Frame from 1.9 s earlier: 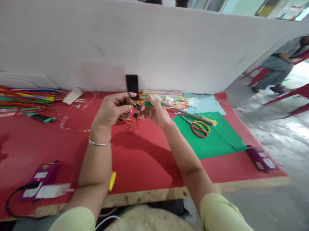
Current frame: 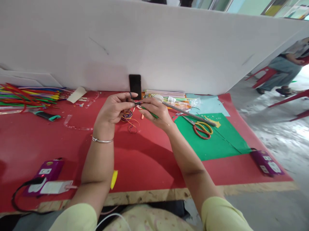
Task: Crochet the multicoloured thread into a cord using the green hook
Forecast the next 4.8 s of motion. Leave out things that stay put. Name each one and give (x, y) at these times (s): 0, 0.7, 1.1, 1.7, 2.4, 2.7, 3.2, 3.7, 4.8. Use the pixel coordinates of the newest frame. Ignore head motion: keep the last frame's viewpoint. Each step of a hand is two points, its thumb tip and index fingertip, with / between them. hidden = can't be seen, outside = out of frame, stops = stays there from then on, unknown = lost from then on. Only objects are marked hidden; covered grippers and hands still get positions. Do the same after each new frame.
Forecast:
green crochet hook: (150, 112) (148, 112) (154, 110) (153, 106) (151, 106) (152, 106) (157, 107) (160, 112) (158, 115)
multicoloured thread with dark crocheted cord: (135, 107) (137, 106) (136, 107) (138, 109) (138, 108) (139, 108) (140, 109) (137, 113) (135, 114)
right hand: (140, 112)/(137, 110) (139, 111)/(138, 110) (141, 107)/(143, 110) (145, 96)/(144, 109) (155, 96)/(142, 107) (153, 100)/(140, 108) (150, 104)/(141, 110) (149, 118)/(143, 112) (145, 119)/(142, 113)

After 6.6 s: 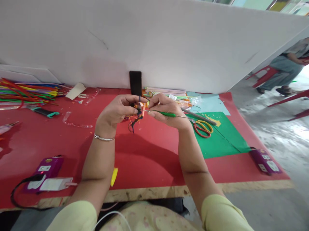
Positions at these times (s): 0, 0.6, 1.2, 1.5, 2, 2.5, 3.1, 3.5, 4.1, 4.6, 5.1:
green crochet hook: (165, 114) (167, 105) (163, 104) (164, 103) (160, 101) (164, 105) (161, 111) (158, 112) (159, 101) (156, 103) (156, 103)
multicoloured thread with dark crocheted cord: (139, 114) (145, 110) (144, 102) (146, 100) (147, 102) (145, 111) (145, 101) (140, 102) (144, 105) (144, 103) (146, 99)
left hand: (139, 114)/(146, 103) (144, 109)/(147, 94) (146, 101)/(142, 86) (145, 97)/(143, 86) (146, 106)/(146, 91) (143, 113)/(147, 101) (143, 104)/(143, 92) (138, 106)/(142, 94) (143, 105)/(144, 95) (142, 102)/(141, 91) (143, 97)/(142, 88)
right hand: (148, 115)/(148, 117) (153, 100)/(149, 109) (150, 94)/(143, 103) (152, 93)/(145, 103) (160, 91)/(150, 105) (155, 101)/(152, 112) (148, 103)/(147, 110) (145, 111)/(142, 108) (157, 91)/(148, 107) (156, 93)/(145, 105) (161, 91)/(147, 102)

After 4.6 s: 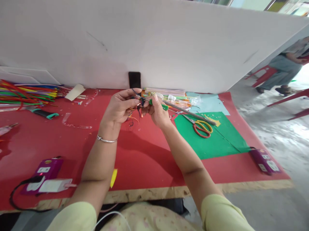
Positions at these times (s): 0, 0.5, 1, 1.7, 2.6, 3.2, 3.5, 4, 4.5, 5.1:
green crochet hook: (154, 103) (155, 104) (157, 103) (159, 105) (158, 107) (157, 112) (158, 112) (164, 111) (164, 109) (160, 106)
right hand: (154, 94)/(144, 105) (159, 91)/(146, 103) (156, 97)/(147, 106) (152, 106)/(144, 107) (150, 109)/(143, 106) (144, 115)/(143, 105) (145, 115)/(144, 107) (150, 110)/(144, 113) (152, 106)/(148, 113) (149, 100)/(142, 108)

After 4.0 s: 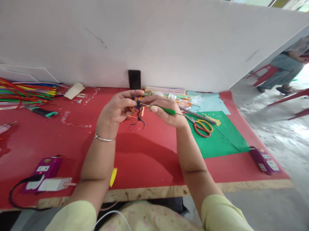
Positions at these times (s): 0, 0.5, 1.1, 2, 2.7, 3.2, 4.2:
green crochet hook: (164, 110) (164, 108) (160, 105) (156, 101) (159, 106) (159, 111) (160, 112)
multicoloured thread with dark crocheted cord: (139, 108) (140, 108) (143, 103) (144, 101) (139, 106) (136, 109) (134, 109)
left hand: (137, 104)/(141, 93) (139, 102)/(142, 93) (142, 99)/(140, 87) (140, 98)/(140, 86) (137, 100)/(139, 89) (135, 103)/(139, 94) (131, 102)/(139, 93)
right hand: (150, 109)/(144, 112) (152, 105)/(147, 112) (148, 99)/(142, 106) (155, 98)/(140, 105) (150, 109)/(142, 104) (147, 117)/(141, 108) (145, 115)/(141, 111)

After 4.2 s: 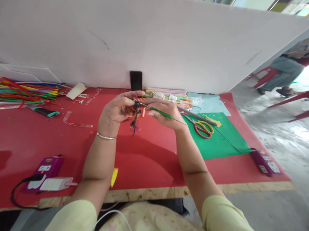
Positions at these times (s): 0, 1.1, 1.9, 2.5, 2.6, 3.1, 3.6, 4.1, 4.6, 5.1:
green crochet hook: (162, 113) (162, 108) (161, 108) (160, 108) (160, 108) (160, 107) (160, 107) (160, 107) (160, 107) (161, 103)
multicoloured thread with dark crocheted cord: (137, 109) (141, 105) (142, 103) stops
left hand: (134, 103)/(141, 94) (139, 99)/(138, 90) (139, 97)/(138, 90) (140, 97)/(138, 87) (140, 97)/(137, 86) (140, 96)/(138, 86) (140, 95)/(137, 84) (139, 94)/(136, 85) (139, 94)/(137, 85) (140, 96)/(137, 82)
right hand: (148, 116)/(143, 112) (150, 106)/(144, 109) (150, 105)/(144, 106) (149, 104)/(144, 107) (149, 103)/(144, 107) (148, 103)/(143, 106) (148, 101)/(143, 106) (150, 101)/(143, 107) (148, 101)/(144, 106) (150, 94)/(144, 103)

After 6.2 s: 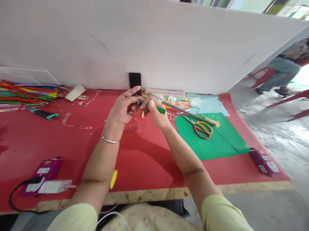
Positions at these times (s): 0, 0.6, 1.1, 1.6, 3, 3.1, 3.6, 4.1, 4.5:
left hand: (141, 99)/(140, 89) (144, 99)/(132, 79) (141, 99)/(129, 77) (143, 97)/(132, 81) (141, 102)/(138, 85) (141, 102)/(138, 84) (139, 102)/(139, 87) (139, 101)/(138, 85) (140, 103)/(142, 87)
right hand: (149, 101)/(140, 108) (155, 97)/(144, 103) (156, 95)/(145, 104) unknown

